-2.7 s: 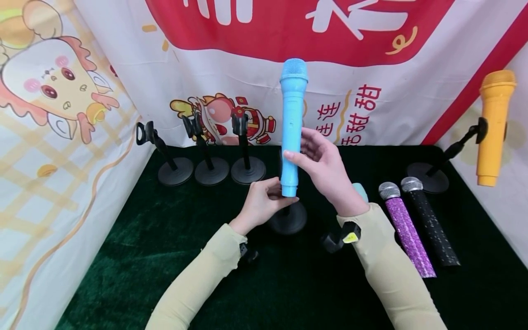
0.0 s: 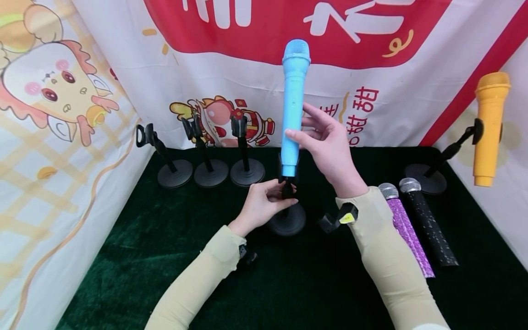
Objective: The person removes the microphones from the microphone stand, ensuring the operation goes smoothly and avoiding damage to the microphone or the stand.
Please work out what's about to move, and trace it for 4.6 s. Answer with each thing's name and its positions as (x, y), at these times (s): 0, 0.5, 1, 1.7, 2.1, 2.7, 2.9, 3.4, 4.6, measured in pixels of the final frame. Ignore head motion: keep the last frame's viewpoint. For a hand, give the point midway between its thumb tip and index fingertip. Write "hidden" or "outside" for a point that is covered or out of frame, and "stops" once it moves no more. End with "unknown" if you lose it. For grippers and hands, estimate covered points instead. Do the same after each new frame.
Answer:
blue microphone: (293, 107) (319, 84) (333, 90) (336, 114) (338, 125) (340, 138) (340, 143) (339, 159) (353, 224)
right hand: (291, 116) (311, 96) (326, 100) (328, 121) (331, 133) (333, 147) (335, 153) (336, 167) (350, 222)

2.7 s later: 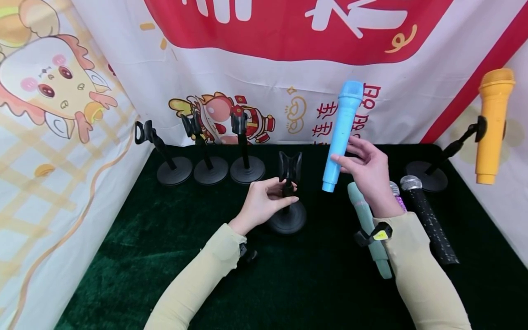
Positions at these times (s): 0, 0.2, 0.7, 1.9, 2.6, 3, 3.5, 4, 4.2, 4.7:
blue microphone: (342, 136) (342, 141) (340, 157) (354, 222) (358, 224) (352, 196) stops
right hand: (335, 145) (336, 150) (337, 164) (351, 220) (356, 225) (350, 201) (312, 172) (286, 167) (283, 171) (282, 173)

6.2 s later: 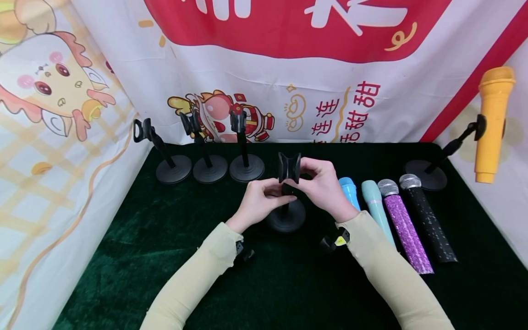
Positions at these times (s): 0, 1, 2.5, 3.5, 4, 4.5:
black desktop microphone stand: (287, 192) (287, 192) (288, 187) (282, 149) stops
left hand: (287, 190) (289, 191) (289, 186) (284, 142) stops
right hand: (282, 175) (282, 178) (403, 160) (445, 148) (448, 144) unknown

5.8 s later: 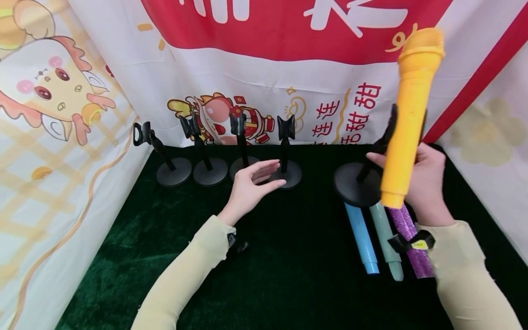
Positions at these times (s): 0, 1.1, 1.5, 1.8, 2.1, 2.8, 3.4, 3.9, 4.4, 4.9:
yellow microphone: (409, 117) (313, 180) (313, 181) (313, 181) (313, 181) (313, 181) (313, 180) (314, 166) stops
black desktop microphone stand: (369, 166) (295, 211) stops
left hand: (275, 170) (282, 194) (288, 194) (295, 194) (301, 194) stops
right hand: (376, 156) (299, 192) (308, 189) (322, 174) (331, 153) (310, 153) (308, 150) (309, 137) (310, 135) (311, 144)

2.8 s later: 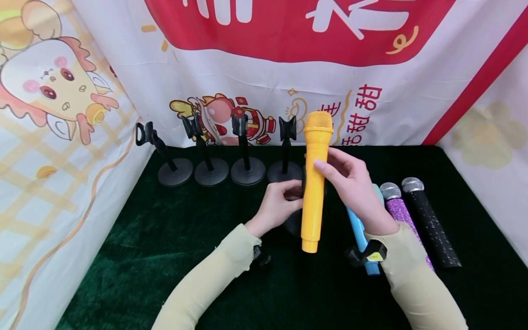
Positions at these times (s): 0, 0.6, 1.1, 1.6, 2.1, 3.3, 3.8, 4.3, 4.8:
yellow microphone: (314, 182) (314, 180) (315, 166) (316, 164) (316, 164) (316, 163) (316, 160) (317, 149) (317, 143)
right hand: (312, 154) (309, 151) (311, 138) (311, 135) (313, 145) (313, 154) (312, 150) (315, 138) (316, 134)

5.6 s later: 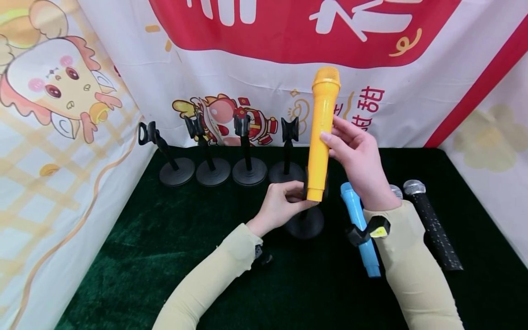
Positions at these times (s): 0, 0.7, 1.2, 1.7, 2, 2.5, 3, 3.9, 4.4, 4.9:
yellow microphone: (321, 134) (325, 122) (366, 85) (370, 101) (370, 111) (361, 139) (348, 173) (341, 215) (341, 226) (340, 231)
right hand: (320, 123) (324, 112) (363, 84) (368, 97) (369, 107) (359, 135) (347, 165) (338, 202) (334, 211) (331, 215)

